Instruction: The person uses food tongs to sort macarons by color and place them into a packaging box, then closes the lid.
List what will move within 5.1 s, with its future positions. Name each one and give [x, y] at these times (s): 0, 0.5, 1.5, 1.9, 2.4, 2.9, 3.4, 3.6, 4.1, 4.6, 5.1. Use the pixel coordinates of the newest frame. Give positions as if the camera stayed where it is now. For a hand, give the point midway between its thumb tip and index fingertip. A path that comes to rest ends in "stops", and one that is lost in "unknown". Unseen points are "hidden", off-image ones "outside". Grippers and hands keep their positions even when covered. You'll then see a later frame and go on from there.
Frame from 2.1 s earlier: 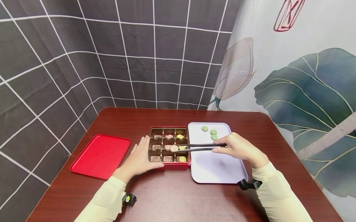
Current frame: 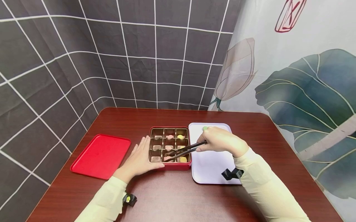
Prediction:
metal food tongs: [186, 150] [185, 150] [218, 130] [229, 129] [240, 138] [239, 142] [237, 143] [237, 143] stops
right hand: [201, 151] [202, 151] [234, 136] [244, 136] [255, 144] [255, 149] [252, 150] [251, 150] stops

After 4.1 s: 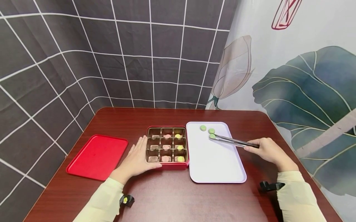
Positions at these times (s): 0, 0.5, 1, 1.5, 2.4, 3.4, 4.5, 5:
metal food tongs: [234, 142] [234, 142] [232, 141] [226, 138] [207, 130] [183, 130] [173, 129] [171, 129]
green macaron: [212, 136] [212, 136] [210, 135] [204, 133] [184, 127] [161, 131] [154, 133] [154, 134]
right hand: [249, 148] [248, 148] [247, 147] [241, 144] [223, 134] [197, 133] [186, 130] [184, 128]

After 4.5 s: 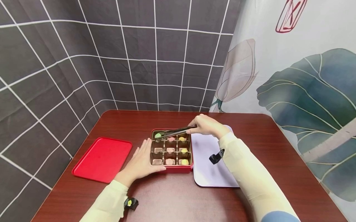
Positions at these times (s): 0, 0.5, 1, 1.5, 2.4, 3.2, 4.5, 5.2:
metal food tongs: [177, 131] [174, 131] [175, 131] [175, 131] [216, 131] [238, 137] [236, 139] [231, 138]
green macaron: [215, 134] [215, 134] [215, 134] [215, 134] [215, 134] [215, 134] [216, 134] [208, 131]
right hand: [190, 133] [187, 131] [187, 131] [187, 131] [231, 136] [254, 144] [251, 146] [245, 144]

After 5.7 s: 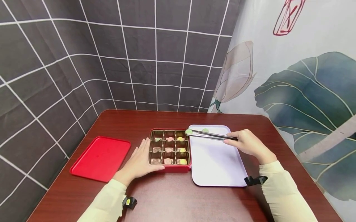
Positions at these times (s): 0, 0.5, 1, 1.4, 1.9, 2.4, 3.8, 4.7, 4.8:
metal food tongs: [212, 136] [191, 140] [180, 143] [176, 141] [174, 141] [175, 139] [228, 135] stops
green macaron: [189, 132] [167, 139] [158, 145] [155, 145] [155, 147] stops
right hand: [227, 141] [206, 143] [195, 146] [191, 144] [189, 142] [191, 141] [241, 141] stops

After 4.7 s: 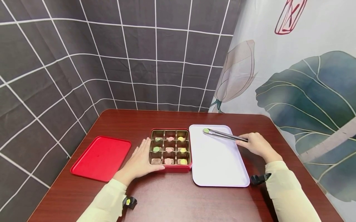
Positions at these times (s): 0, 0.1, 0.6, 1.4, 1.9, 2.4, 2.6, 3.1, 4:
metal food tongs: [226, 135] [226, 135] [223, 135] [197, 147] [181, 153] [174, 153] [173, 152] [173, 150] [233, 136]
green macaron: [206, 131] [206, 131] [202, 130] [173, 145] [158, 156] [153, 158] stops
right hand: [240, 142] [240, 142] [238, 142] [214, 152] [198, 157] [191, 154] [190, 153] [191, 151] [247, 144]

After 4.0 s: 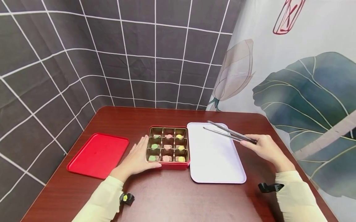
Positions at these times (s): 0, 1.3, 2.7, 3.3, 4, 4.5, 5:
metal food tongs: [231, 134] [258, 142] [262, 146] stops
right hand: [244, 142] [271, 149] [210, 133] [145, 146] [113, 156] [117, 155] [122, 155]

